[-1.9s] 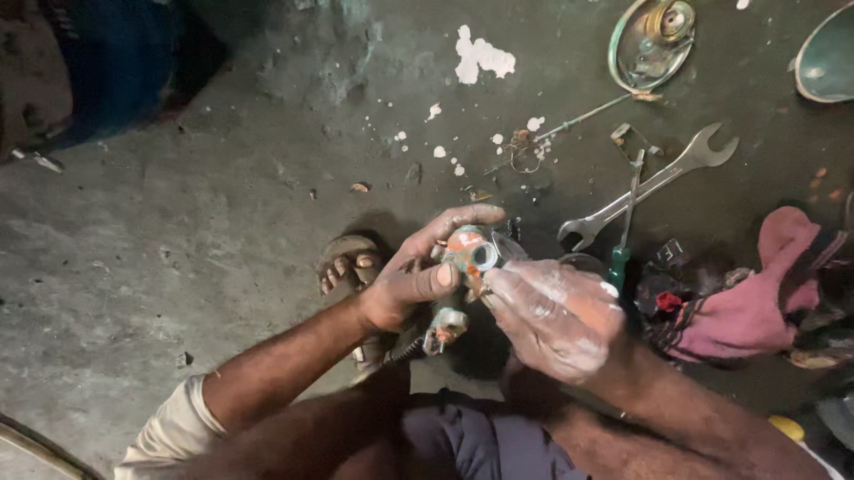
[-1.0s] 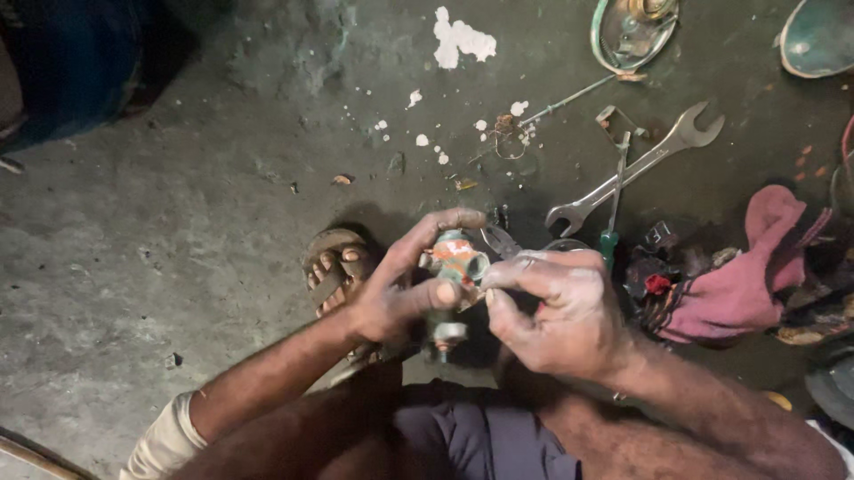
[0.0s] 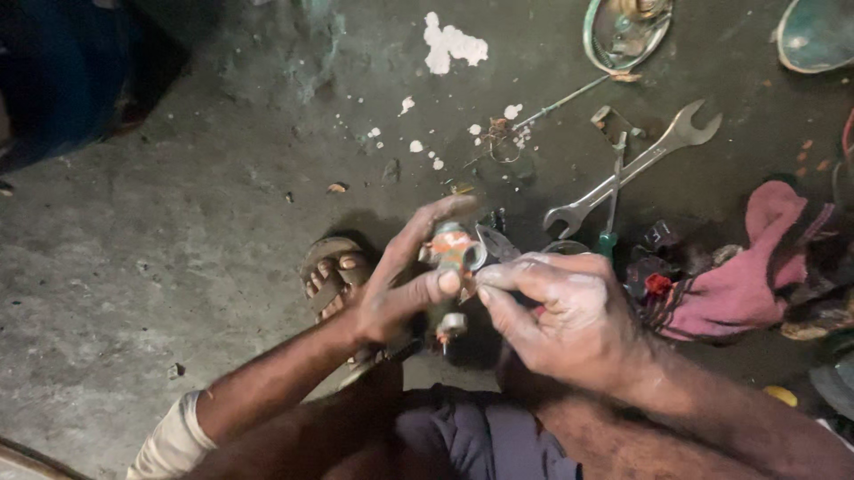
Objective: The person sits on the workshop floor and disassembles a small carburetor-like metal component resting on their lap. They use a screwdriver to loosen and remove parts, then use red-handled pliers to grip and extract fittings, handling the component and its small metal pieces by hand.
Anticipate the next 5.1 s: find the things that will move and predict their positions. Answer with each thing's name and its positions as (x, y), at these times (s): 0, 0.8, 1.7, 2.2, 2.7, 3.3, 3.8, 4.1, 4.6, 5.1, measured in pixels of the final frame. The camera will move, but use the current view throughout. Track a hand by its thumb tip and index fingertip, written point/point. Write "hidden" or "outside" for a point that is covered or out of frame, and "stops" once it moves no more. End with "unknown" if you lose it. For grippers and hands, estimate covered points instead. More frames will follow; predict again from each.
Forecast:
paint-stained metal spray gun body: (452, 264) (471, 304) (469, 339) (395, 292) (334, 198) (441, 220) (434, 231) (418, 216) (383, 201) (376, 202)
red-handled pliers: (500, 245) (500, 245) (500, 245) (500, 245) (500, 245) (659, 246) (680, 238) stops
green-handled screwdriver: (612, 213) (612, 213) (612, 213) (612, 213) (612, 213) (612, 213) (612, 213) (595, 219) (584, 230) (566, 306)
small U-shaped metal trigger: (612, 124) (612, 124) (612, 124) (612, 124) (612, 124) (612, 124) (612, 124) (612, 124) (571, 136) (542, 138)
left hand: (455, 288)/(466, 203) (472, 347)/(463, 224) (455, 371)/(477, 242) (368, 307)/(428, 196) (295, 143)/(444, 130) (440, 282)/(407, 166) (417, 296)/(435, 216) (383, 258)/(426, 184) (362, 271)/(391, 163) (380, 240)/(375, 182)
right hand: (489, 295)/(485, 280) (508, 329)/(493, 330) (518, 343)/(534, 378) (509, 311)/(497, 321) (541, 232)/(547, 208) (670, 251)/(694, 247) (580, 265)/(611, 235) (578, 268)/(596, 238) (575, 279)/(595, 264) (612, 352)/(626, 316)

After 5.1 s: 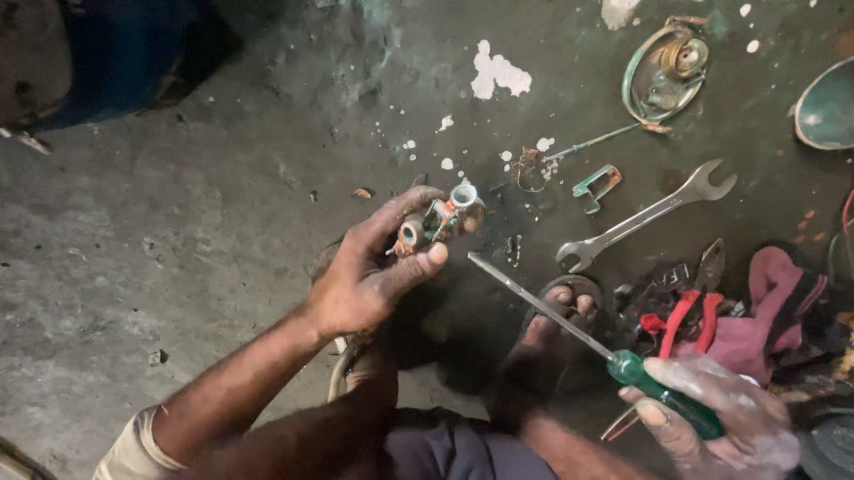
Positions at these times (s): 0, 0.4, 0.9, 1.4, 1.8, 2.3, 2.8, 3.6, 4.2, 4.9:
paint-stained metal spray gun body: (440, 220) (432, 219) (433, 217) (444, 225) (453, 241) (444, 244) (452, 257) (445, 258) (438, 263) (448, 269)
green-handled screwdriver: (598, 347) (580, 334) (586, 335) (593, 338) (592, 343) (576, 344) (573, 354) (570, 346) (575, 344) (581, 340)
left hand: (441, 257)/(441, 201) (454, 250)/(431, 196) (456, 250)/(430, 196) (467, 251)/(437, 196) (464, 262)/(446, 212) (454, 265)/(432, 220) (457, 283)/(443, 232) (454, 284)/(435, 233) (446, 291)/(419, 240) (454, 297)/(429, 250)
right hand: (648, 399)/(666, 365) (640, 388)/(643, 354) (649, 389)/(644, 348) (648, 396)/(657, 357) (659, 408)/(643, 352) (641, 417)/(633, 368) (623, 396)/(609, 352) (604, 395)/(592, 352) (619, 403)/(602, 342) (621, 419)/(616, 355)

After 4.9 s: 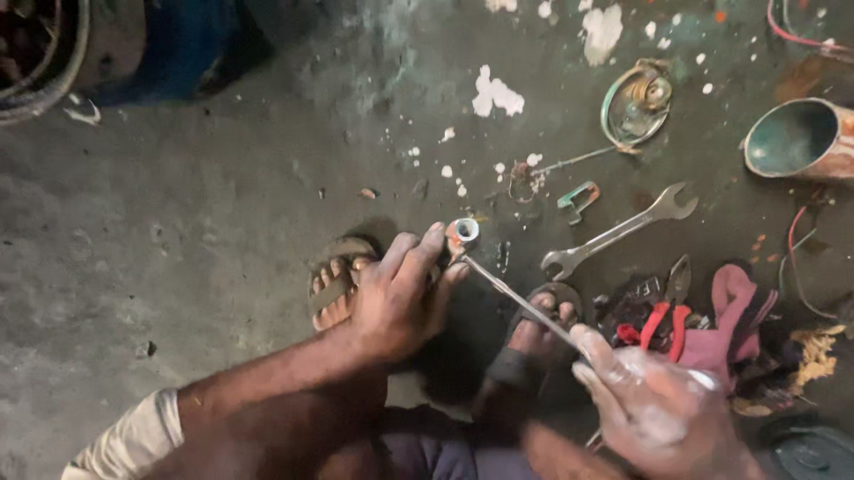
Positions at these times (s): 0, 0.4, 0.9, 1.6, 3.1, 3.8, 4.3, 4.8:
paint-stained metal spray gun body: (454, 249) (445, 244) (451, 253) (442, 239) (443, 237) (443, 239) stops
green-handled screwdriver: (566, 337) (574, 332) (561, 363) (567, 331) (549, 339) (562, 327) (555, 337) (569, 333)
left hand: (458, 276)/(438, 230) (451, 270)/(431, 225) (453, 282)/(433, 237) (445, 260)/(425, 220) (446, 263)/(425, 227) (445, 265)/(426, 228) (444, 267)/(422, 230) (442, 271)/(419, 233)
right hand: (604, 392)/(599, 334) (635, 363)/(613, 323) (610, 385)/(566, 396) (604, 380)/(614, 322) (613, 379)/(577, 350) (608, 367)/(591, 336) (609, 377)/(581, 347) (640, 362)/(625, 318)

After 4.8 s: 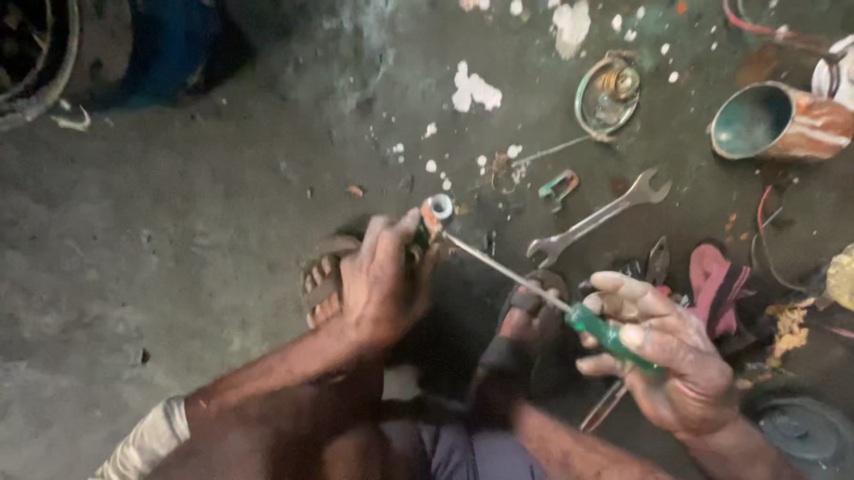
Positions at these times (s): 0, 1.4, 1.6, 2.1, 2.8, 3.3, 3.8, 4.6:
green-handled screwdriver: (555, 301) (542, 328) (564, 295) (542, 318) (555, 307) (558, 317) (564, 306) (554, 294)
left hand: (436, 252)/(413, 217) (441, 255)/(422, 218) (443, 255)/(423, 222) (441, 250)/(414, 213) (443, 249)/(415, 213) (442, 246)/(423, 215) (451, 245)/(424, 211) (435, 242)/(416, 212)
right hand: (620, 321)/(605, 284) (574, 349)/(546, 316) (605, 331)/(616, 282) (572, 368)/(553, 336) (600, 357)/(596, 311) (592, 355)/(590, 307) (609, 349)/(603, 316) (597, 336)/(592, 293)

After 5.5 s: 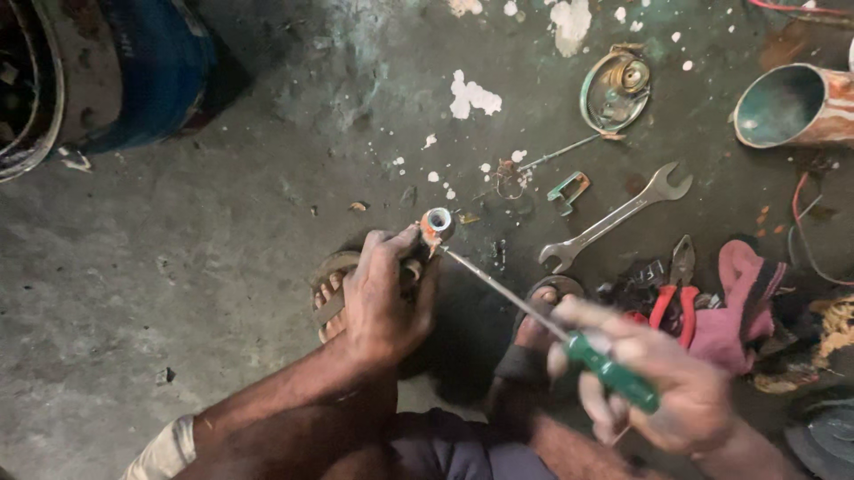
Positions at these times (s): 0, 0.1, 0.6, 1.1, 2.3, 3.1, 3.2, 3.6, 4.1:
green-handled screwdriver: (551, 327) (546, 333) (561, 318) (573, 318) (557, 315) (565, 332) (566, 331) (571, 327) (562, 329)
left hand: (436, 265)/(412, 232) (437, 267)/(413, 238) (438, 268)/(408, 237) (437, 266)/(413, 237) (435, 269)/(421, 231) (463, 265)/(438, 228) (465, 261)/(434, 225) (457, 260)/(428, 225) (453, 263)/(428, 231)
right hand: (594, 366)/(569, 328) (580, 382)/(561, 346) (616, 358)/(608, 305) (609, 368)/(620, 323) (585, 348)/(563, 338) (605, 379)/(605, 336) (616, 375)/(612, 332) (628, 372)/(594, 348) (596, 366)/(578, 321)

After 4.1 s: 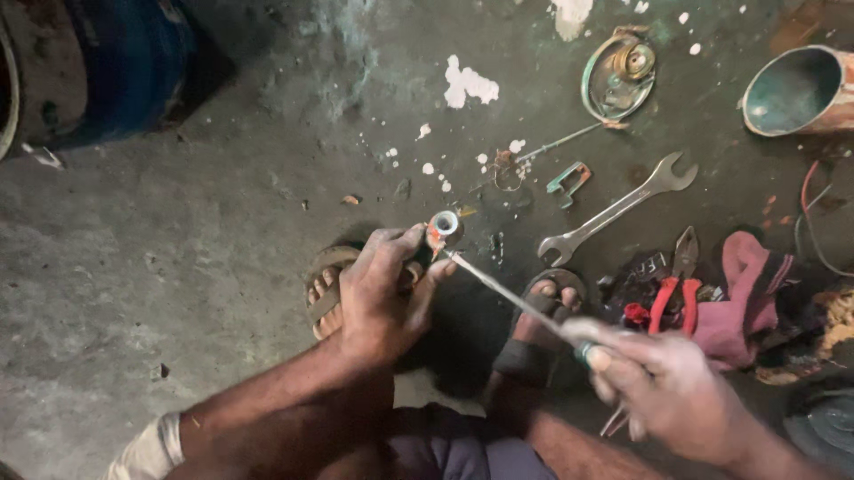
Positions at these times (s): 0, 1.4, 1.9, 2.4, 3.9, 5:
green-handled screwdriver: (560, 332) (563, 323) (569, 307) (558, 359) (578, 340) (556, 339)
left hand: (446, 265)/(419, 231) (442, 269)/(420, 243) (426, 273)/(408, 234) (451, 277)/(404, 239) (457, 272)/(431, 239) (442, 271)/(413, 243)
right hand: (595, 371)/(577, 324) (611, 356)/(593, 323) (601, 349)/(586, 316) (599, 399)/(580, 351) (640, 367)/(633, 328) (598, 386)/(568, 350)

